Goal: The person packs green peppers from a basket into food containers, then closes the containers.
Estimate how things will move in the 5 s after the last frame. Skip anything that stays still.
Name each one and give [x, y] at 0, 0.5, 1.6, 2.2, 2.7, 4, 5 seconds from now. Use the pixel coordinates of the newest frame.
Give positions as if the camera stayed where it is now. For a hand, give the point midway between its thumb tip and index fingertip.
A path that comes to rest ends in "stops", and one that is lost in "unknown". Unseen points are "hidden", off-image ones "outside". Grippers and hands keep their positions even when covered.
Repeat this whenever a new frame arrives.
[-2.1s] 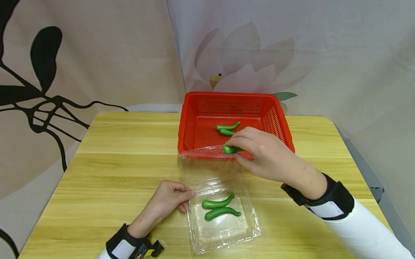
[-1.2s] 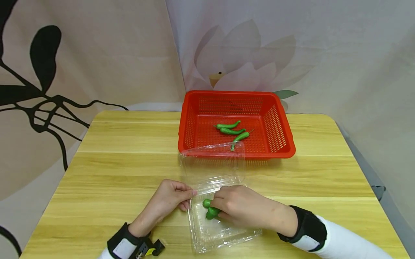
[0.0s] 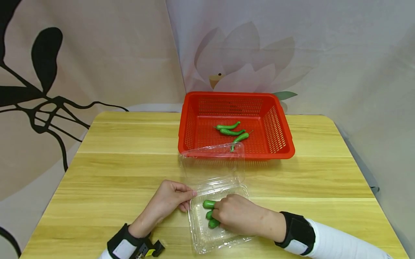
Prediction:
green pepper: [215, 223] [215, 224] [226, 219] stops
green pepper: [240, 138] [240, 138] [240, 138] [240, 138] [240, 138] [239, 139] [253, 145]
right hand: [216, 222] [216, 223] [222, 147] [233, 128] [238, 136] [240, 135] [243, 136]

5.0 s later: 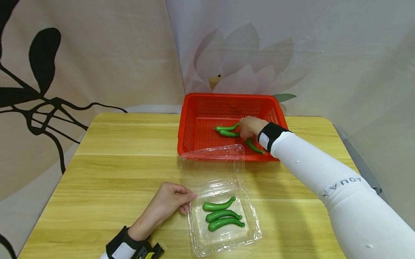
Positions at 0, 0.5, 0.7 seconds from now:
green pepper: [253, 147] [257, 134] [254, 129]
right hand: [243, 137] [244, 129] [245, 124]

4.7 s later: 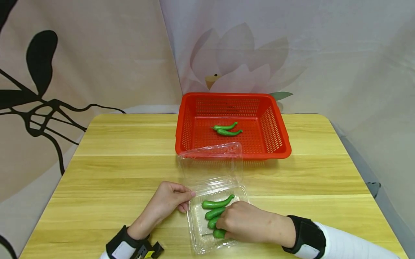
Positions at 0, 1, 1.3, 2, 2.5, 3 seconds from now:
green pepper: [221, 233] [230, 232] stops
right hand: [219, 235] [213, 201] [216, 180] [224, 128] [221, 117] [219, 122]

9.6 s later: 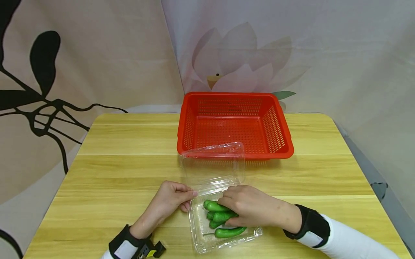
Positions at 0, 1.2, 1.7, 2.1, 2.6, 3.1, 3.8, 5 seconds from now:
clear plastic clamshell container: [220, 200] [220, 200] [220, 200] [222, 200] [222, 198] [223, 197] [223, 197] [227, 205]
left hand: [194, 194] [194, 194] [194, 195] [193, 192] [195, 189] [195, 187] [196, 183] [194, 181]
right hand: [220, 215] [219, 217] [222, 205] [234, 183] [251, 157] [249, 146] [253, 159] [259, 213]

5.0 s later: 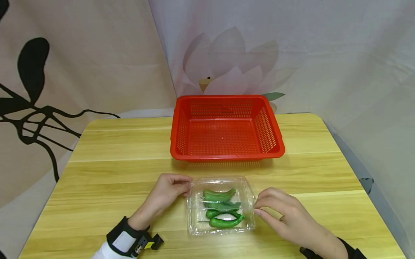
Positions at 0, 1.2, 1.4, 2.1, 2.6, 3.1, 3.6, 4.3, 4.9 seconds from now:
clear plastic clamshell container: [221, 206] [222, 198] stops
left hand: [189, 183] [190, 203] [191, 208] [192, 211] stops
right hand: [252, 212] [250, 221] [250, 221] [255, 210] [251, 215] [251, 217] stops

